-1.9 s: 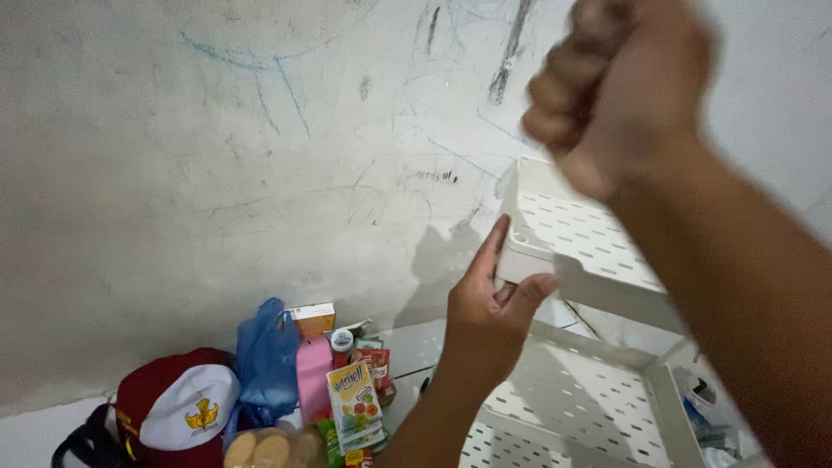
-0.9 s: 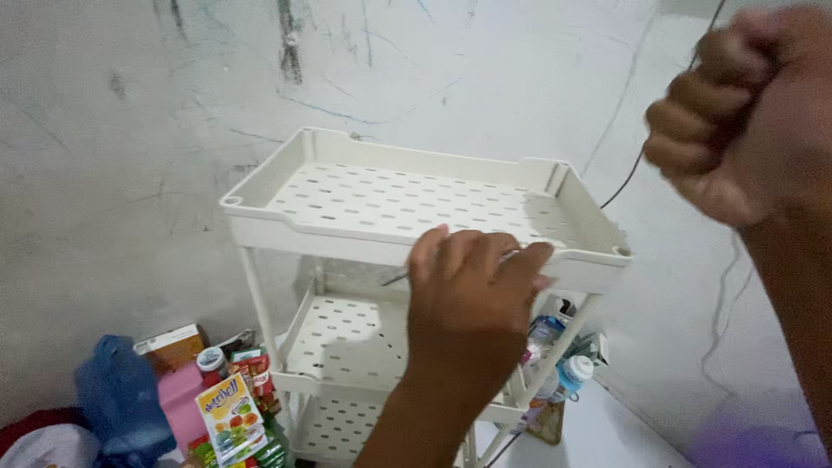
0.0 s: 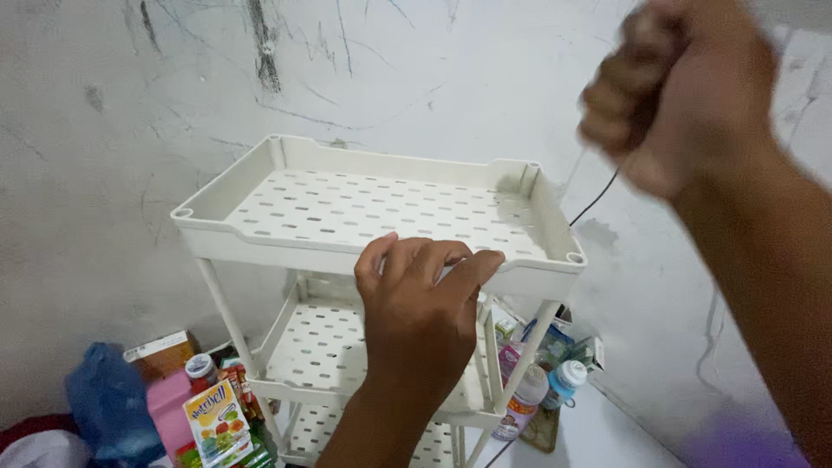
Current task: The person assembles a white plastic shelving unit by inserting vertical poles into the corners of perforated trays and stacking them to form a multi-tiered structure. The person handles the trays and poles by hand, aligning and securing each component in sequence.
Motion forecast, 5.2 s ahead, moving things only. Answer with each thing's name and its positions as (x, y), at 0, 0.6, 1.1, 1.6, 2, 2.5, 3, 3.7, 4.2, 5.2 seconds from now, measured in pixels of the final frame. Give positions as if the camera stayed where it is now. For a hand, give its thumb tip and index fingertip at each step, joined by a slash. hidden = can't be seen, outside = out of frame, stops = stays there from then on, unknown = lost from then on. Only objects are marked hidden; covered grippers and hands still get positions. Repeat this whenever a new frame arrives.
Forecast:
white plastic tiered shelving cart: (370, 312) (369, 309) (391, 316) (387, 312) (389, 311) (383, 313) (338, 304) (378, 314) (408, 329) (408, 329)
left hand: (473, 280)/(493, 256) (471, 279)/(481, 254) (201, 195)/(163, 181) (204, 205)/(201, 181) (212, 203)/(208, 183) (180, 191)/(194, 176) (177, 175)/(178, 177) (197, 207)/(201, 214) (175, 260)/(193, 242) outside
right hand: outside/(682, 67) (525, 92)/(541, 109) (508, 166)/(514, 169) (513, 188)/(504, 178) (512, 176)/(506, 173) (580, 212)/(545, 180) (553, 247)/(528, 197) (517, 248)/(545, 198) (563, 231)/(567, 210) outside

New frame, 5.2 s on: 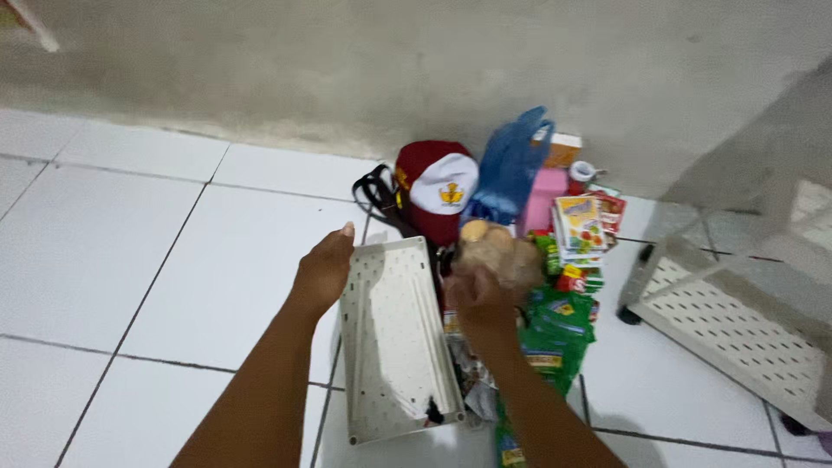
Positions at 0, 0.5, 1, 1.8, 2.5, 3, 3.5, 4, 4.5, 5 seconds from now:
white plastic tiered shelving cart: (761, 312) (761, 312) (761, 312) (761, 312) (761, 312) outside outside outside outside (822, 278)
white plastic pole: hidden (414, 312) (414, 307) (480, 245) hidden hidden hidden outside hidden hidden
left hand: (350, 228)/(353, 245) (367, 276)/(367, 267) (375, 308)/(368, 285) (485, 200)/(484, 183) outside outside outside outside outside (803, 73)/(778, 2)
right hand: (453, 281)/(459, 278) (412, 339)/(422, 315) (414, 341)/(413, 313) (474, 287)/(486, 288) unknown

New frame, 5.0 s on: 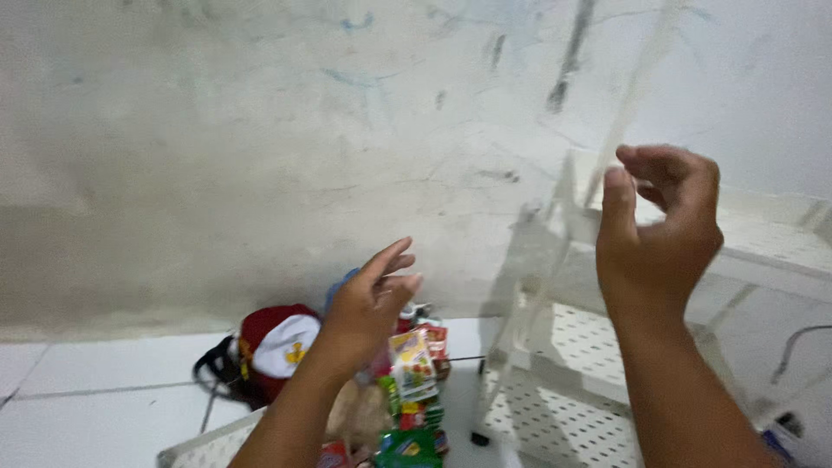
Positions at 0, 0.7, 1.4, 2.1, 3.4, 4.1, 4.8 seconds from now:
white plastic tiered shelving cart: (611, 338) (611, 338) (611, 338) (611, 338) (581, 312) (554, 316) (557, 316)
white plastic pole: outside outside outside (356, 352) outside outside outside
left hand: (414, 280)/(405, 241) (263, 447)/(263, 441) (262, 446)/(263, 437) (301, 340)/(310, 334) outside outside outside
right hand: (618, 163)/(645, 156) outside/(295, 466) outside (349, 380)/(364, 377) outside outside outside

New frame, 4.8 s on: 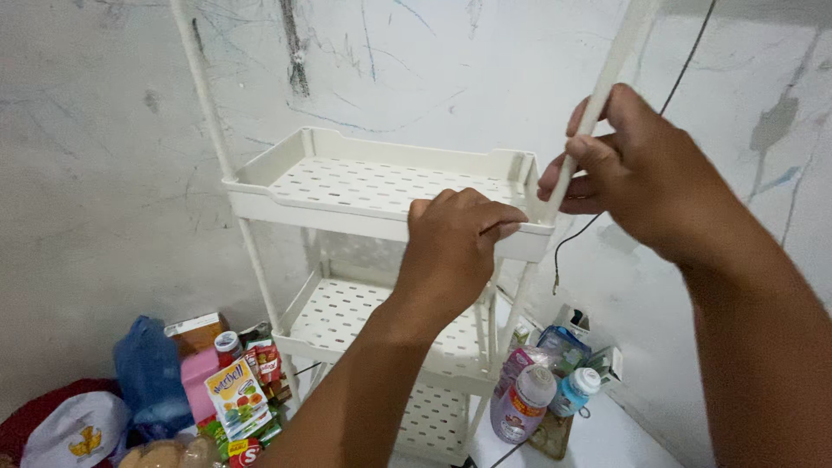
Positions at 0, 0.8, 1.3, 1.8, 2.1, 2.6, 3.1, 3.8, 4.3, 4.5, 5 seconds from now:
white plastic tiered shelving cart: (383, 299) (421, 310) (421, 310) (421, 310) (421, 310) (421, 310) (421, 310) (421, 310) (421, 310) (402, 295) (412, 294)
white plastic pole: (594, 107) (291, 87) stops
white plastic pole: hidden hidden hidden hidden outside outside outside (397, 300) (548, 297) (541, 306) (462, 345)
left hand: (504, 225)/(522, 226) (372, 244)/(386, 227) (82, 386)/(107, 370) outside outside outside outside/(2, 420) (209, 339)/(224, 323) (408, 361)/(377, 338) (412, 354)/(371, 331) (390, 354)/(352, 328)
right hand: (581, 135)/(577, 143) (629, 164)/(626, 144) (168, 315)/(175, 299) outside outside outside outside (395, 297)/(406, 284) (555, 262)/(535, 274) (545, 264)/(522, 277) (469, 344)/(438, 346)

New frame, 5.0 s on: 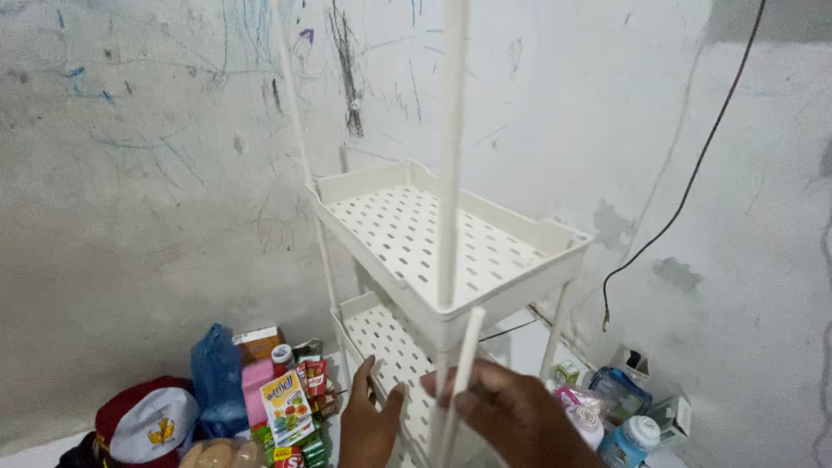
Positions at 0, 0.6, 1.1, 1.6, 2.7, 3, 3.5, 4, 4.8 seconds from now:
white plastic tiered shelving cart: (435, 325) (441, 337) (420, 334) (427, 338) (408, 351) (415, 350) (427, 354) (384, 423) (384, 423)
white plastic pole: (459, 390) (380, 401) (535, 309) (519, 153) (461, 173) (473, 184) (468, 192) (444, 181) (444, 181)
left hand: (403, 385)/(371, 357) (349, 358)/(366, 354) (361, 344)/(325, 252) (366, 329)/(331, 238) (315, 287)/(313, 277) (315, 288)/(312, 273) (319, 290)/(315, 287) (279, 287)/(287, 244) outside
right hand: (462, 391)/(438, 388) (380, 417)/(394, 416) (550, 257)/(545, 227) (517, 184)/(520, 185) (476, 224)/(482, 224) (482, 219)/(491, 227) (482, 235)/(490, 245) (517, 217)/(532, 216) outside

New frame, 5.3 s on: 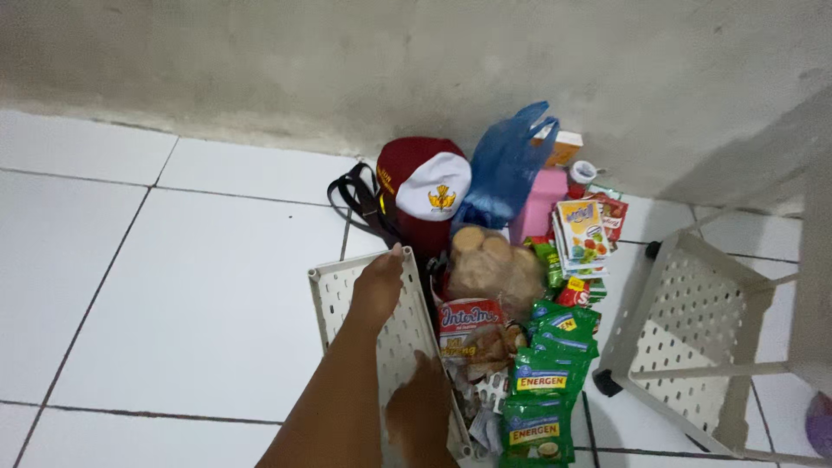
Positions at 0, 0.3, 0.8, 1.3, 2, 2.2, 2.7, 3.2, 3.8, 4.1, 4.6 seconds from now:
white plastic tiered shelving cart: (722, 338) (722, 338) (722, 338) (722, 338) (722, 338) outside outside outside outside outside outside
white plastic pole: (425, 331) (425, 331) (424, 303) (716, 216) hidden hidden hidden hidden hidden hidden hidden
left hand: (400, 248)/(403, 267) (388, 253)/(391, 269) (365, 212)/(374, 233) (643, 36)/(655, 56) unknown
right hand: (411, 389)/(421, 355) (399, 365)/(418, 340) (431, 323)/(426, 300) (760, 226)/(764, 189) unknown

